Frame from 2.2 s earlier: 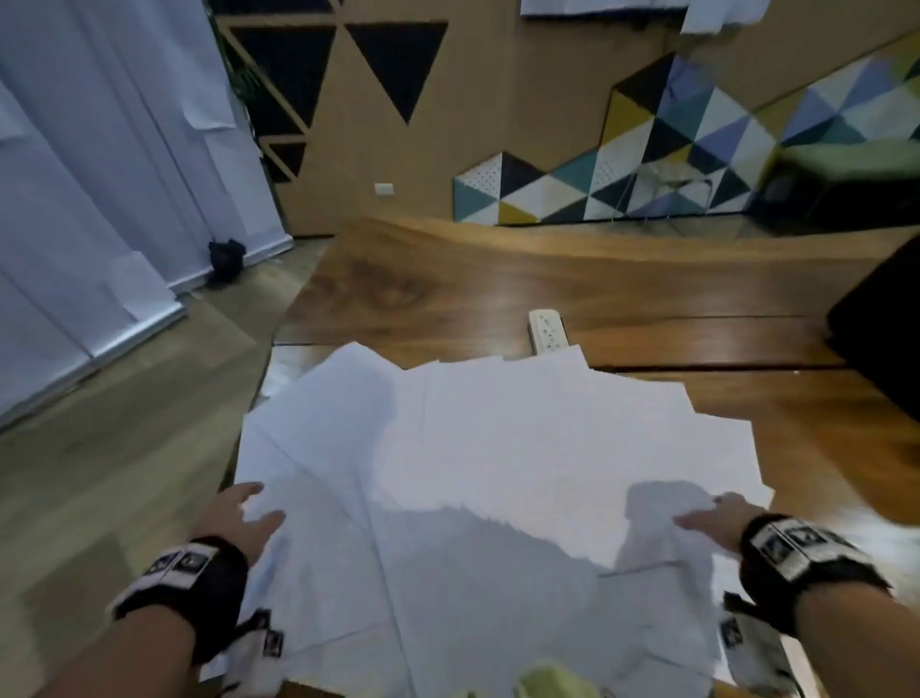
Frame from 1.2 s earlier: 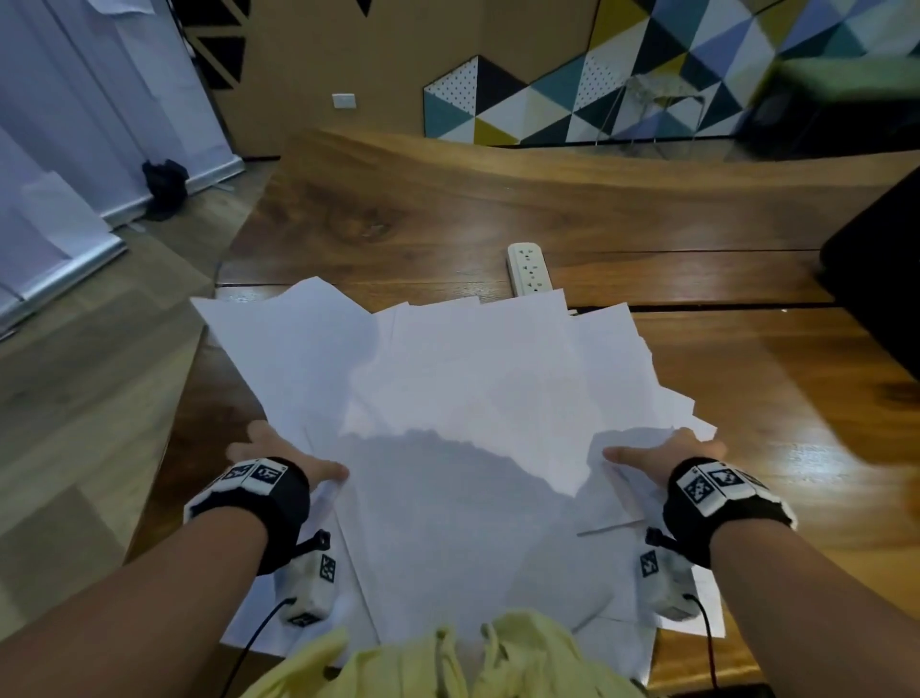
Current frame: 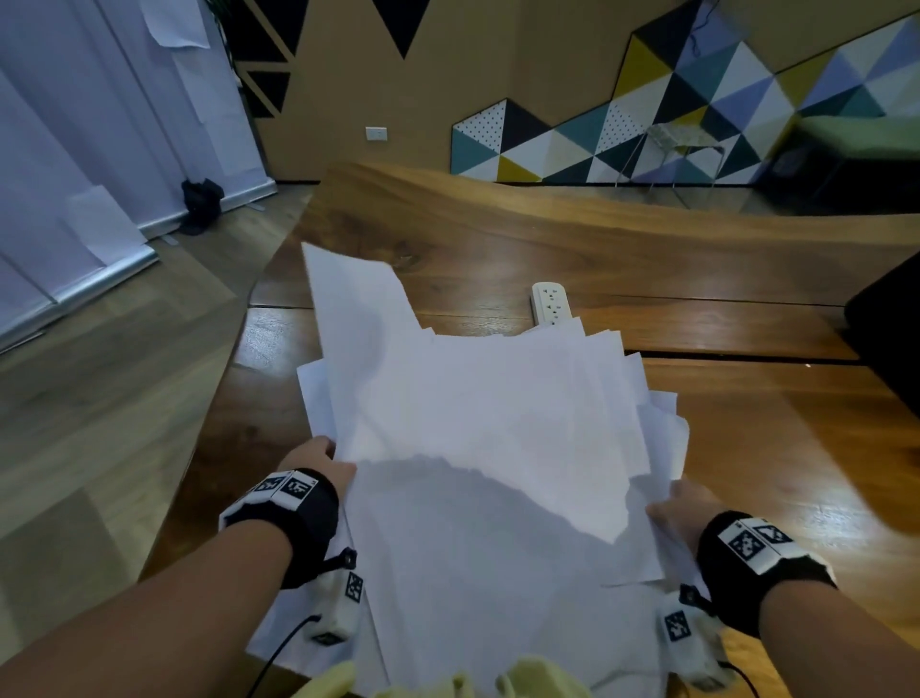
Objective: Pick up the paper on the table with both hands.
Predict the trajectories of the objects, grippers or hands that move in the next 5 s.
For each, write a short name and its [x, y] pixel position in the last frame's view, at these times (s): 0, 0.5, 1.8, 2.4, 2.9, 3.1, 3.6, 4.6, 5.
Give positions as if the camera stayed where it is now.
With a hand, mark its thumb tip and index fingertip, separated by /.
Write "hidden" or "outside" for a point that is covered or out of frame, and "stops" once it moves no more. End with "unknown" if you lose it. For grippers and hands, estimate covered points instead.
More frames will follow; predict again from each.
stack of white paper sheets: [486, 482] [481, 488] [489, 465] [469, 473] [472, 465] [467, 457] [473, 450] [476, 448] [483, 453]
left hand: [350, 467]/[337, 468] [369, 474]/[315, 445] [397, 504]/[393, 493] [383, 475]/[377, 468] [385, 481]/[380, 459] [387, 477]/[380, 457] [415, 453]/[405, 428] [393, 475]/[389, 470] [424, 454]/[418, 448]
right hand: [653, 512]/[658, 506] [597, 494]/[608, 496] [599, 505]/[621, 511] [579, 467]/[591, 465] [580, 468]/[594, 470] [561, 457]/[573, 465] [526, 467]/[560, 471] [565, 457]/[580, 475] [539, 491]/[557, 484]

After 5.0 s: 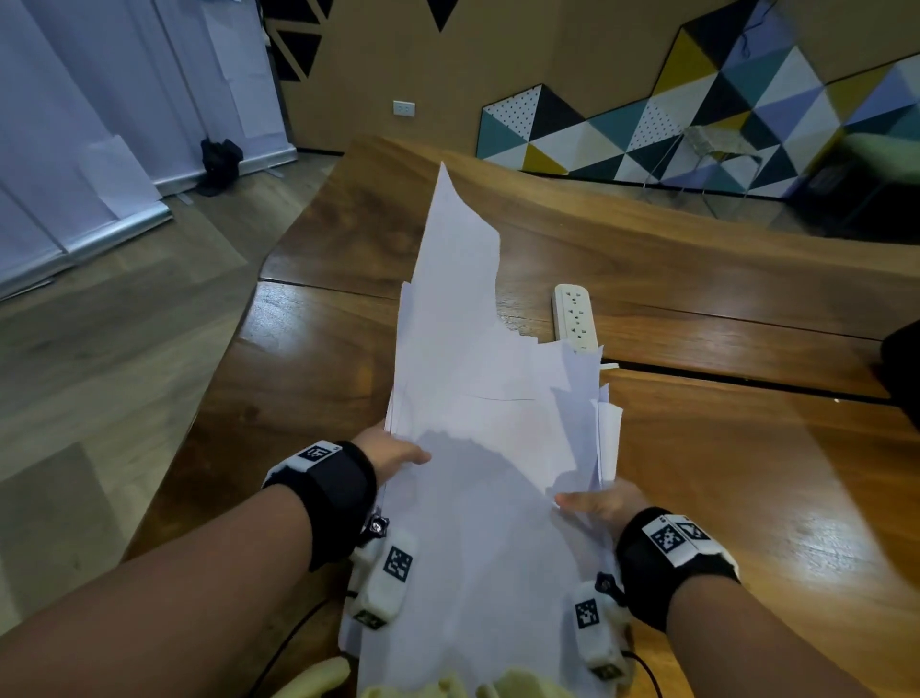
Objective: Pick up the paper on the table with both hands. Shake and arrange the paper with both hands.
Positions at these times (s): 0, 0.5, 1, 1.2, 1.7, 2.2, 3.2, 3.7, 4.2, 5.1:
stack of white paper sheets: [489, 461] [475, 444] [499, 290] [511, 318] [525, 357] [529, 413] [562, 434] [555, 400] [575, 453] [547, 420]
left hand: [428, 456]/[422, 448] [392, 451]/[393, 436] [433, 359]/[418, 340] [449, 356]/[436, 362] [451, 382]/[432, 368] [429, 466]/[415, 352] [486, 339]/[436, 150] [465, 327]/[447, 320] [482, 299]/[490, 287] [464, 351]/[430, 365]
right hand: [544, 507]/[562, 499] [555, 489]/[571, 464] [583, 405]/[612, 391] [590, 408]/[614, 386] [598, 431]/[614, 397] [644, 498]/[656, 393] [760, 320]/[787, 261] [672, 422]/[646, 367] [771, 347]/[789, 308] [721, 357]/[777, 234]

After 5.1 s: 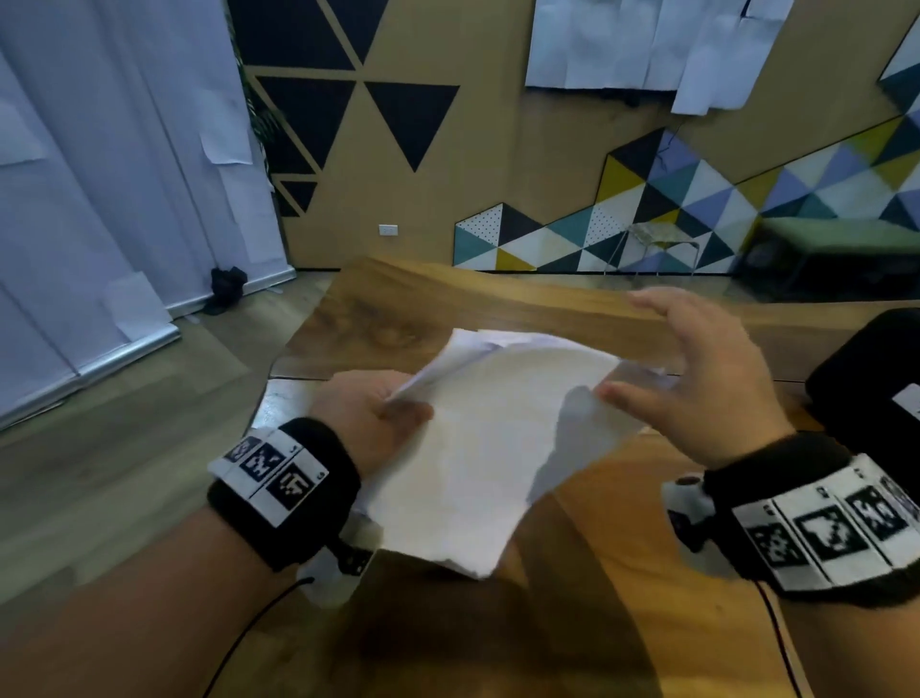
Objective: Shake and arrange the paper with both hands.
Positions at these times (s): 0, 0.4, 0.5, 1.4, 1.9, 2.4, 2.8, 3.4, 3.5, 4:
stack of white paper sheets: [496, 439] [531, 465] [530, 465] [503, 478] [495, 479] [496, 489] [502, 470] [490, 504] [483, 497] [464, 465]
left hand: [433, 395]/[413, 413] [386, 433]/[376, 416] [375, 430]/[356, 392] [407, 426]/[388, 400] [396, 430]/[374, 403] [384, 431]/[379, 421] [417, 438]/[394, 408] [424, 441]/[360, 333] [471, 464]/[460, 351] [407, 413]/[404, 406]
right hand: [601, 382]/[616, 303] [641, 399]/[630, 385] [657, 403]/[661, 392] [630, 445]/[628, 455] [600, 468]/[620, 441] [641, 451]/[629, 454] [609, 452]/[622, 437] [571, 482]/[572, 457] [554, 461]/[554, 433] [598, 435]/[588, 396]

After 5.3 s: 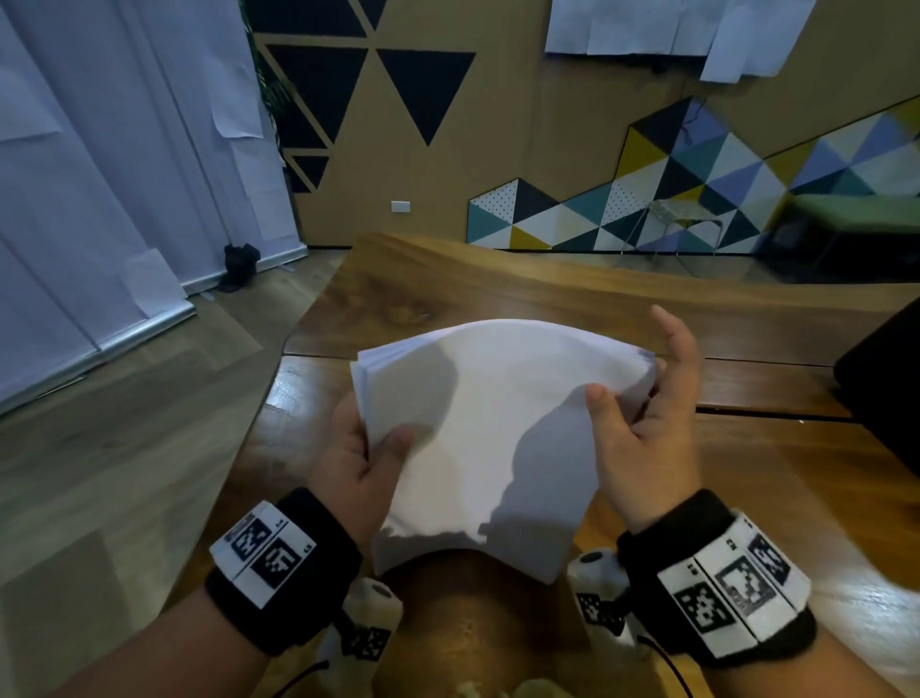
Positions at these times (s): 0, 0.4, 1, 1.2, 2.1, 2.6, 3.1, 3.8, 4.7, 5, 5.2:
stack of white paper sheets: [492, 439] [495, 439] [499, 448] [497, 451] [508, 374] [493, 435] [503, 450] [502, 390] [492, 470] stops
left hand: [417, 428]/[404, 387] [427, 396]/[387, 341] [430, 399]/[423, 367] [441, 405]/[419, 361] [429, 401]/[417, 412] [434, 401]/[424, 402] [487, 421]/[469, 450] [358, 401]/[362, 396] [352, 412]/[364, 426] [342, 402]/[362, 420] [349, 368]/[338, 364]
right hand: [585, 383]/[649, 313] [580, 392]/[623, 335] [600, 387]/[618, 346] [604, 384]/[605, 363] [580, 386]/[586, 379] [599, 363]/[590, 323] [537, 379]/[542, 403] [633, 394]/[631, 392] [655, 426]/[640, 449] [606, 442]/[619, 437] [592, 458]/[604, 442]

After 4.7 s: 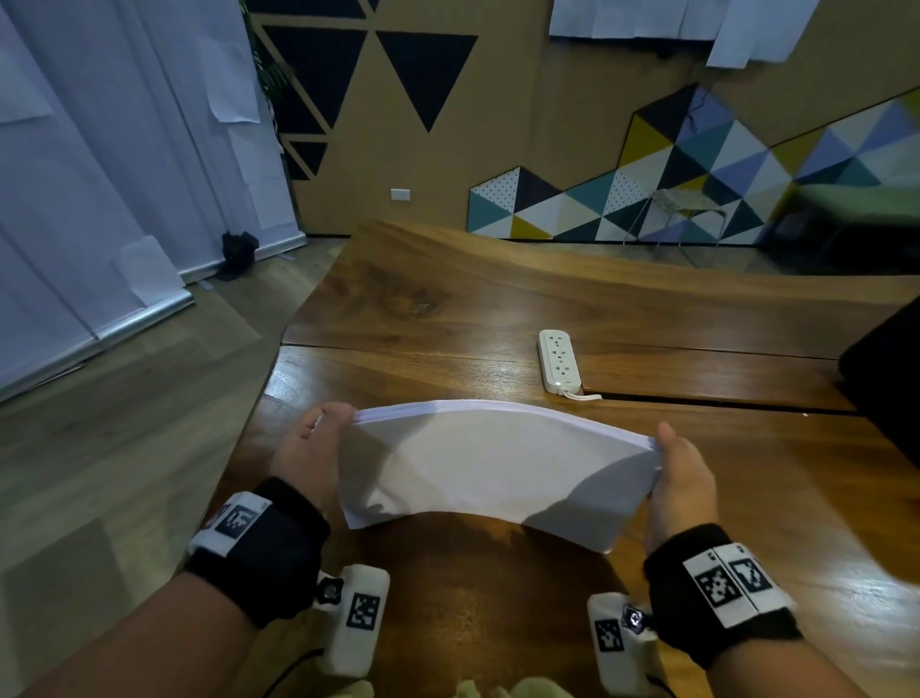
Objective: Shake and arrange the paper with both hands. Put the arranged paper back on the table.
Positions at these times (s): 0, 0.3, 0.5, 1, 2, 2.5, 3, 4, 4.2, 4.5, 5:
stack of white paper sheets: [493, 463] [495, 459] [496, 462] [528, 473] [507, 411] [454, 411] [459, 425] [447, 427] stops
left hand: [350, 404]/[363, 419] [341, 394]/[361, 412] [348, 359]/[336, 355] [485, 410]/[454, 428] [454, 429]/[438, 418] [419, 390]/[410, 397] [416, 458]/[413, 457] [396, 466]/[374, 457] [384, 461]/[367, 451] [383, 455]/[372, 446] [380, 460]/[379, 466]
right hand: [660, 420]/[644, 443] [610, 436]/[623, 431] [596, 452]/[608, 436] [595, 445]/[605, 432] [541, 434]/[562, 406] [532, 476]/[531, 478] [530, 476]/[526, 483] [511, 475]/[520, 478] [511, 476]/[523, 477] [514, 471]/[527, 471] [520, 473]/[519, 478]

